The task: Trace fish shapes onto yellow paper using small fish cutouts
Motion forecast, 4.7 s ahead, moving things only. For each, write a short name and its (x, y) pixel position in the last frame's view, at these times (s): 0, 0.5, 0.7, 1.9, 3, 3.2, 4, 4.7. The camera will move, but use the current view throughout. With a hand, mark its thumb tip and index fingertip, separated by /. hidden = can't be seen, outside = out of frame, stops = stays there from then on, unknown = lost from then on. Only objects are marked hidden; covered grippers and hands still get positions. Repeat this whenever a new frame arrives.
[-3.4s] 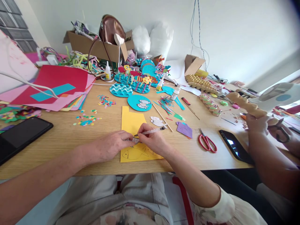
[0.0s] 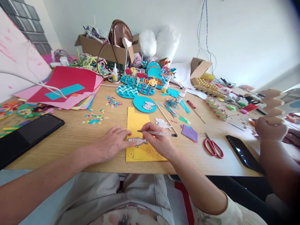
clear pen with black tip: (157, 133) (155, 145) (155, 145) (158, 149) (178, 152) (173, 150) (164, 153) (163, 152)
slender white fish cutout: (136, 142) (137, 143) (137, 144) (142, 143) (99, 139) hidden hidden hidden
yellow paper sheet: (138, 134) (138, 134) (138, 134) (144, 131) (144, 136) stops
left hand: (127, 142)/(137, 144) (126, 140)/(135, 141) (129, 143)/(135, 138) (138, 143)/(139, 142) (132, 148)/(135, 143) (130, 138)/(135, 142) (132, 140)/(137, 149) (132, 141)/(138, 149)
right hand: (144, 133)/(141, 133) (148, 143)/(143, 137) (148, 143)/(143, 137) (152, 146)/(148, 139) (163, 141)/(157, 139) (159, 144)/(157, 142) (151, 149)/(150, 149) (150, 149)/(149, 150)

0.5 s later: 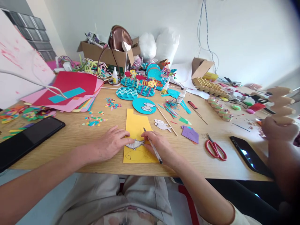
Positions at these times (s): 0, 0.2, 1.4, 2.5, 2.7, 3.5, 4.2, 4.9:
clear pen with black tip: (153, 146) (153, 146) (156, 150) (175, 154) (171, 152) (162, 154) stops
slender white fish cutout: (135, 144) (135, 145) (140, 145) (97, 140) hidden hidden hidden hidden
yellow paper sheet: (138, 136) (138, 136) (143, 133) (143, 137) stops
left hand: (124, 141)/(134, 143) (127, 145)/(134, 140) (136, 144)/(137, 143) (131, 150)/(133, 144) (128, 139)/(133, 143) (129, 142)/(135, 151) stops
right hand: (147, 145)/(141, 138) (146, 144)/(141, 139) (151, 147)/(146, 140) (161, 142)/(154, 141) (157, 145)/(154, 143) (149, 150)/(148, 151) stops

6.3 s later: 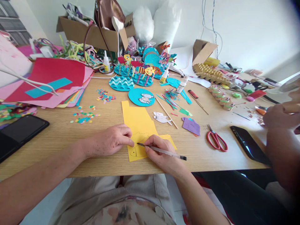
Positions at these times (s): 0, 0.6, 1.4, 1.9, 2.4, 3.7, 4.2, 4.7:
clear pen with black tip: (162, 151) (162, 151) (163, 151) (163, 151) (162, 151) (163, 150) (165, 150) (162, 140)
right hand: (147, 148)/(145, 148) (147, 147)/(146, 148) (149, 148)/(147, 149) (149, 148)/(147, 149) (148, 147)/(147, 148) (149, 147)/(148, 149) (151, 147)/(150, 149) (147, 137)/(145, 138)

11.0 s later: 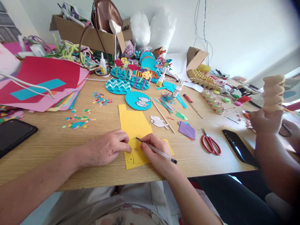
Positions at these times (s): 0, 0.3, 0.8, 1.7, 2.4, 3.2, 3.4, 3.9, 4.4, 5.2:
clear pen with black tip: (157, 150) (156, 150) (156, 150) (157, 150) (157, 150) (157, 150) (158, 149) (157, 150) (156, 149) (195, 170)
left hand: (121, 147)/(131, 155) (120, 146)/(134, 148) (119, 147)/(132, 148) (120, 147)/(132, 148) (120, 146)/(132, 148) (120, 147)/(132, 148) (121, 147)/(132, 148) (120, 146)/(132, 148) (120, 146)/(132, 148) (122, 140)/(132, 145)
right hand: (145, 144)/(141, 143) (145, 144)/(141, 144) (144, 145)/(141, 144) (145, 145)/(142, 144) (145, 145)/(142, 144) (145, 145)/(142, 144) (146, 144)/(142, 144) (146, 144)/(142, 144) (146, 144)/(142, 143) (179, 152)/(176, 149)

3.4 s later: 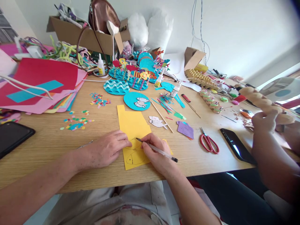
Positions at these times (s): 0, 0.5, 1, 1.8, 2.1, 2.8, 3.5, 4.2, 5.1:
clear pen with black tip: (157, 149) (156, 150) (155, 149) (193, 169) (199, 177) (201, 179) (190, 173) (187, 156) (180, 143)
slender white fish cutout: (85, 145) (85, 145) (85, 145) (85, 145) (85, 145) (85, 145) (85, 145) (90, 143) (98, 136)
left hand: (119, 148)/(131, 149) (119, 147)/(131, 149) (119, 147)/(131, 148) (121, 141)/(130, 145) (118, 136)/(127, 138) (101, 137)/(111, 138) (91, 136)/(97, 128) (88, 144)/(102, 140) (92, 137)/(107, 134)
right hand: (145, 144)/(141, 144) (145, 145)/(141, 145) (144, 144)/(141, 143) (177, 152)/(174, 148) (184, 159)/(181, 156) (188, 164)/(183, 159) (175, 159)/(171, 156) (178, 147)/(171, 143) (177, 136)/(170, 133)

